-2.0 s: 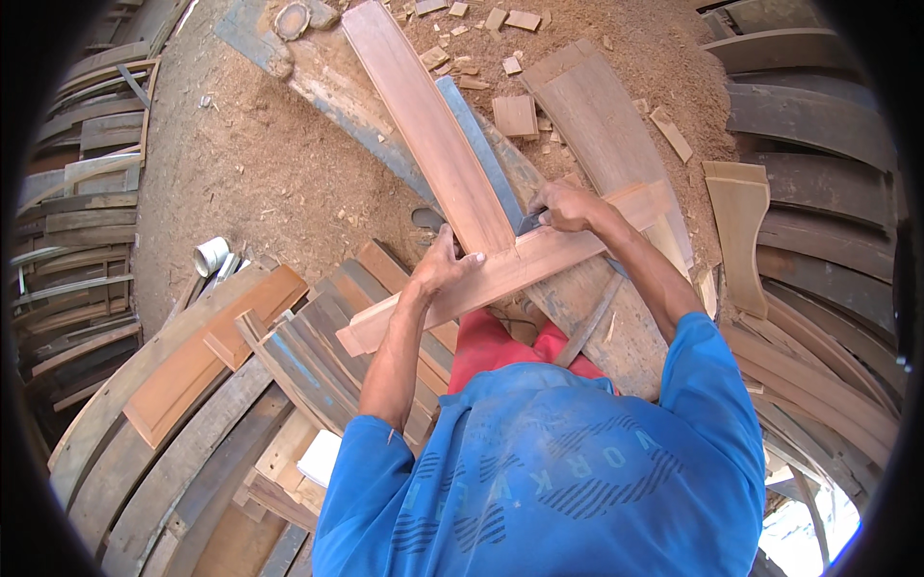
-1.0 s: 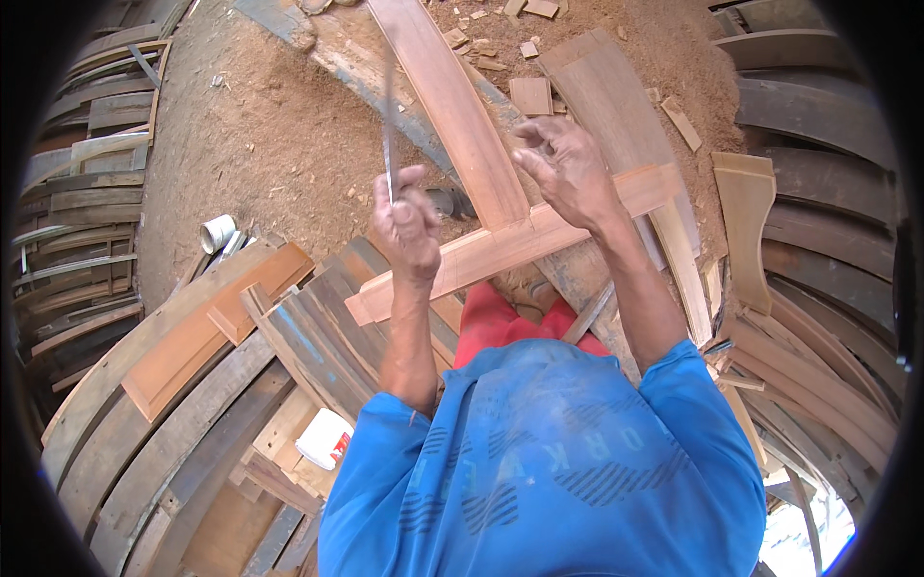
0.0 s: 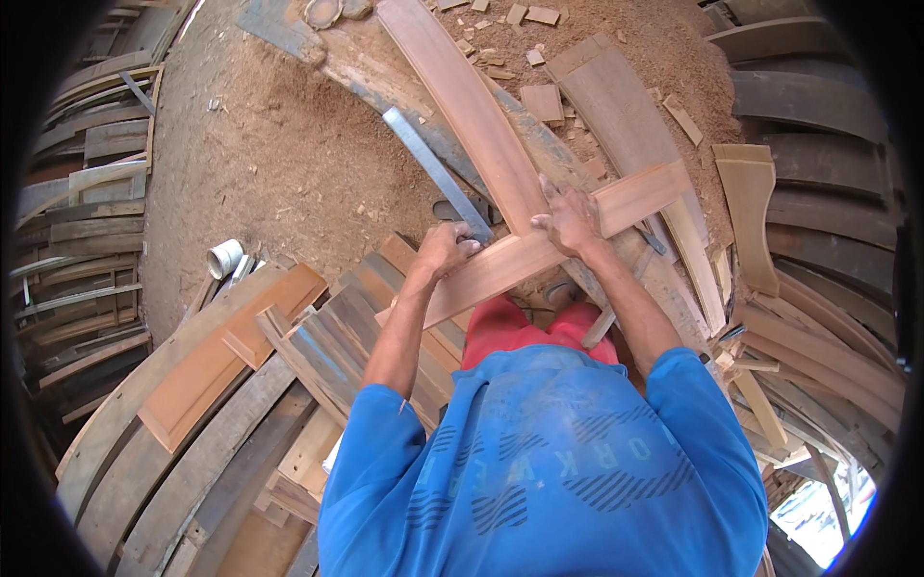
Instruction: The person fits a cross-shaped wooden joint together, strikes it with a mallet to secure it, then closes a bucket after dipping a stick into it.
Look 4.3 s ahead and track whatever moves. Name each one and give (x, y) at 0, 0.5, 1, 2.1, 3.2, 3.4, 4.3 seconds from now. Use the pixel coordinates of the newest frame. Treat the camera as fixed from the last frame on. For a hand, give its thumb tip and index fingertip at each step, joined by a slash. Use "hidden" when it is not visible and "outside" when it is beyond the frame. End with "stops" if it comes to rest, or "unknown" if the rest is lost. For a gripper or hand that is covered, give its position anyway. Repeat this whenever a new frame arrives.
T-shaped wooden joint assembly: (528, 224) (530, 227) (531, 226) (581, 235) (511, 198) (544, 204) (635, 164)
metal try square: (445, 185) (467, 175) (466, 172) (680, 266) (679, 302) stops
small light wooden stick: hidden hidden hidden hidden (630, 276) (633, 277) (699, 414)
left hand: (475, 248)/(470, 244) (488, 241)/(484, 238) (490, 239)/(483, 238) (579, 253)/(561, 242) (503, 194)/(488, 182) (570, 222)/(557, 202) (614, 256)/(616, 223)
right hand: (537, 219)/(546, 176) (537, 219)/(545, 175) (536, 219)/(545, 176) (675, 300)/(661, 306) (622, 300)/(628, 293) (626, 301)/(630, 294) (696, 422)/(690, 415)

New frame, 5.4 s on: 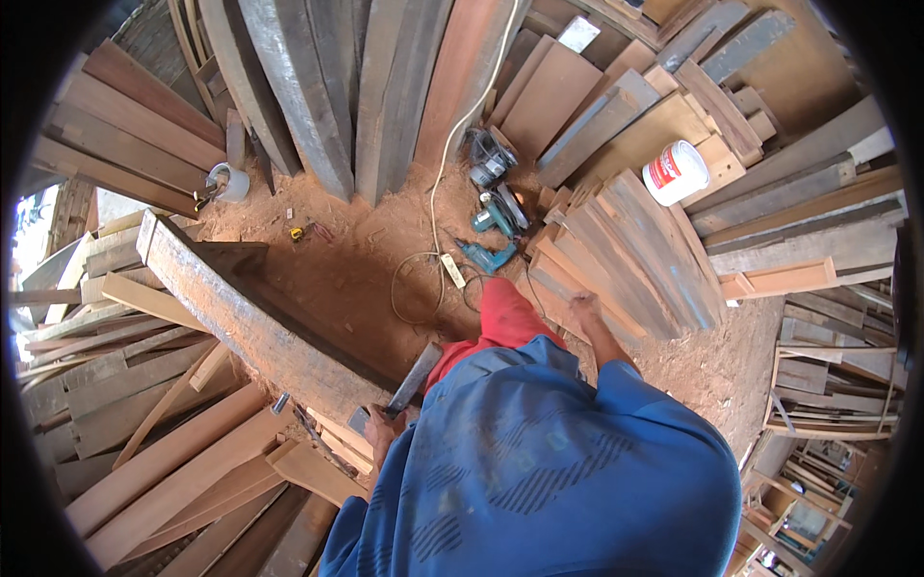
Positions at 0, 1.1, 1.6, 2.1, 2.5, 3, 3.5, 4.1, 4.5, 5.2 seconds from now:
white plastic bucket with red label: (673, 175) (673, 175) (668, 179) (666, 177) (680, 190) (682, 299) (594, 310) (557, 308) stops
round white bucket lid: (690, 164) (690, 164) (684, 163) (680, 160) (699, 182) (725, 291) (653, 301) (687, 311) (603, 188) (611, 200)
small light wooden stick: hidden hidden hidden hidden hidden (686, 231) (642, 221) (648, 184) (650, 166) hidden
left hand: (405, 415)/(379, 411) (617, 214)/(603, 205) (666, 156)/(656, 162) (664, 153)/(654, 153) (671, 165)/(666, 157) (673, 240)/(668, 229) (590, 186)/(591, 206) (541, 174)/(551, 205) (570, 203)/(537, 167) (572, 204)/(569, 195)
right hand: (574, 298)/(571, 299) (661, 295)/(659, 293) (637, 330)/(636, 327) (650, 332)/(649, 330) (696, 306)/(692, 305) (697, 253)/(684, 241) (653, 251)/(653, 223) (732, 283)/(739, 256) (640, 179)/(646, 166) (572, 286)/(559, 274)

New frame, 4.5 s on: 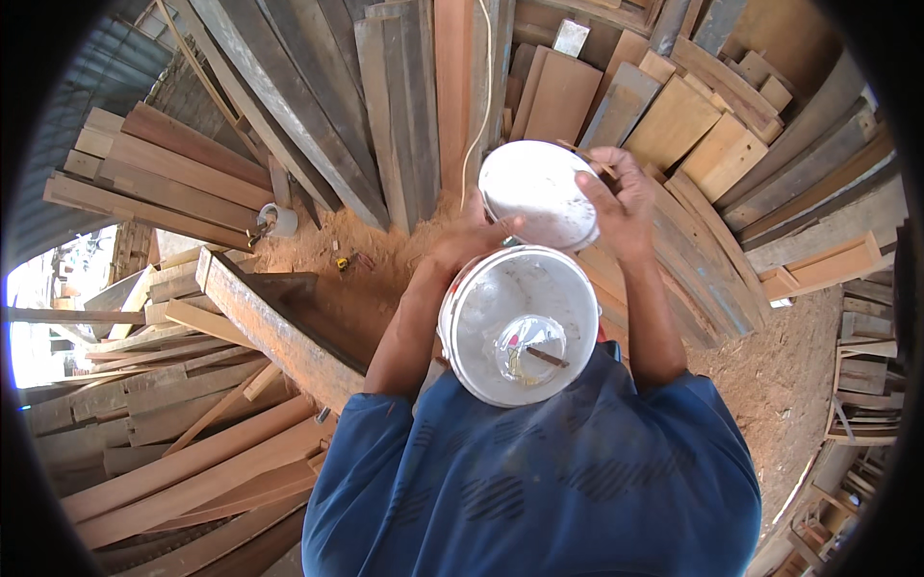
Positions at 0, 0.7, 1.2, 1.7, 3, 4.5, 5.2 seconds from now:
white plastic bucket with red label: (517, 325) (521, 322) (526, 321) (548, 311) (544, 299) (522, 321) (524, 339)
round white bucket lid: (539, 195) (563, 206) (588, 224) (618, 228) (608, 197) (565, 199) (620, 215)
clear plastic cup with heart print: (530, 351) (533, 348) (533, 347) (532, 338) (546, 332) (541, 337) (569, 265)
dark flat glue spreader: (546, 356) (547, 351) (550, 355) (547, 344) (563, 339) (548, 366) (600, 279)
small light wooden stick: (589, 160) hidden hidden hidden (570, 285) (548, 339) (580, 268)
left hand: (518, 216)/(496, 185) (527, 216)/(531, 207) (547, 225)/(550, 213) (566, 224)/(568, 214) (552, 206)/(561, 198) (527, 210)/(541, 189) (513, 286)/(566, 242)
right hand: (579, 176)/(587, 161) (525, 298)/(516, 287) (505, 305)/(482, 285) (501, 303)/(496, 290) (600, 289)/(593, 275) (566, 326)/(565, 315) (588, 265)/(594, 258)

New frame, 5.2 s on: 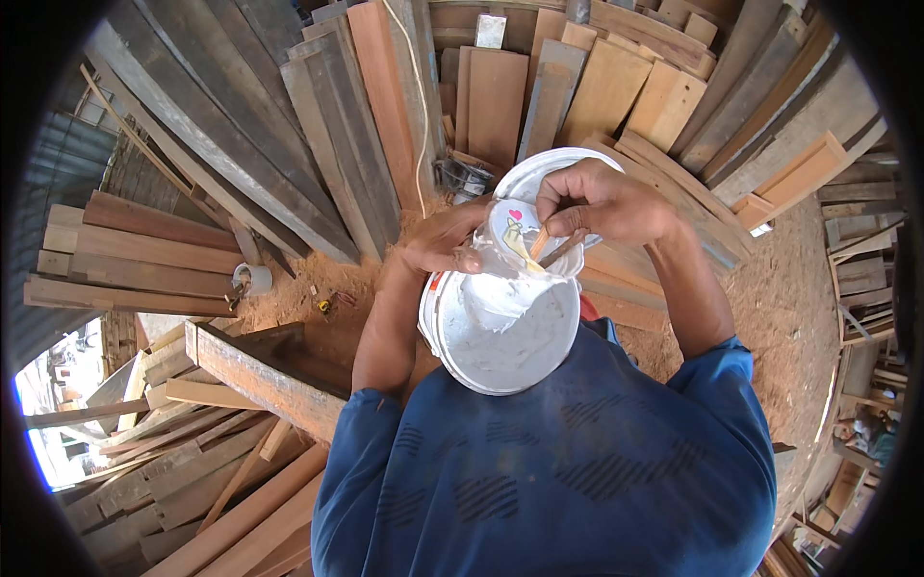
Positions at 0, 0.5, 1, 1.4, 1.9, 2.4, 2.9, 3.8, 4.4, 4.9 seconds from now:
white plastic bucket with red label: (500, 323) (500, 327) (499, 344) (497, 342) (491, 339) (494, 337) (493, 339) (490, 343) (504, 396) (419, 449)
round white bucket lid: (556, 173) (581, 197) (555, 220) (544, 216) (517, 217) (559, 216) (531, 216) (517, 208) (452, 275) (331, 380)
clear plastic cup with heart print: (528, 242) (532, 283) (513, 300) (513, 290) (513, 282) (510, 279) (507, 287) (481, 279) (465, 331) (363, 413)
dark flat glue spreader: (563, 248) (550, 287) (543, 299) (545, 287) (535, 271) (533, 266) (530, 269) (567, 230) (532, 211) (306, 260)
small light wooden stick: (540, 242) (536, 270) (559, 284) (543, 256) (529, 260) (618, 132) hidden hidden hidden hidden
left hand: (478, 276)/(522, 223) (487, 320)/(535, 246) (481, 341)/(538, 268) (482, 338)/(531, 259) (476, 330)/(524, 258) (477, 328)/(521, 244) (484, 334)/(523, 249) (468, 339)/(493, 253) (485, 384)/(450, 307) (389, 449)/(347, 391)
right hand: (547, 237)/(552, 229) (563, 269)/(559, 241) (594, 294)/(570, 260) (589, 284)/(568, 246) (561, 253)/(549, 230) (655, 159)/(652, 139) (575, 290)/(563, 261) (642, 194)/(633, 191) (579, 166)/(570, 159) (351, 237)/(340, 238)

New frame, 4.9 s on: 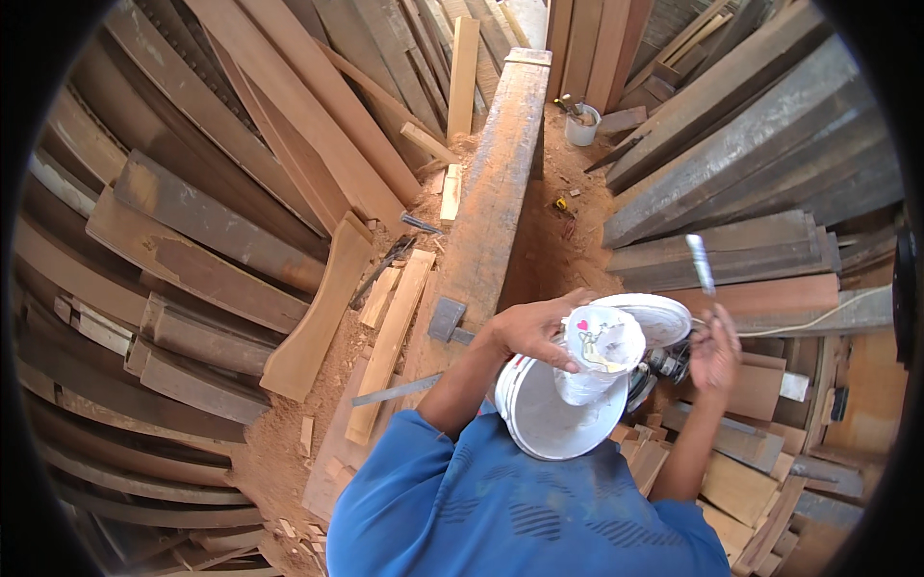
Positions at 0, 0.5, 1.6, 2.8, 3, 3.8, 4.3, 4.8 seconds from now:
white plastic bucket with red label: (560, 401) (485, 384) (484, 379) (581, 457) (592, 486) (620, 459) (646, 439) (640, 425)
round white bucket lid: (642, 319) (512, 287) (502, 291) (681, 392) (691, 430) (786, 438) (659, 443) (646, 424)
clear plastic cup with heart print: (601, 345) (477, 336) (469, 336) (622, 413) (642, 448) (669, 437) hidden hidden
dark flat glue spreader: (703, 270) (508, 232) (510, 220) (690, 406) (707, 443) (687, 443) hidden hidden
left hand: (570, 376)/(612, 320) (464, 365)/(484, 307) (463, 366)/(473, 309) (580, 431)/(633, 391) (594, 461)/(646, 427) (624, 440)/(684, 421) (719, 372)/(714, 389) (679, 407)/(710, 402)
right hand: (721, 325)/(717, 309) (533, 241)/(529, 241) (535, 232)/(534, 231) (741, 438)/(767, 379) (711, 450)/(719, 420) (777, 496)/(784, 484) (709, 452)/(710, 441) (668, 435)/(679, 433)

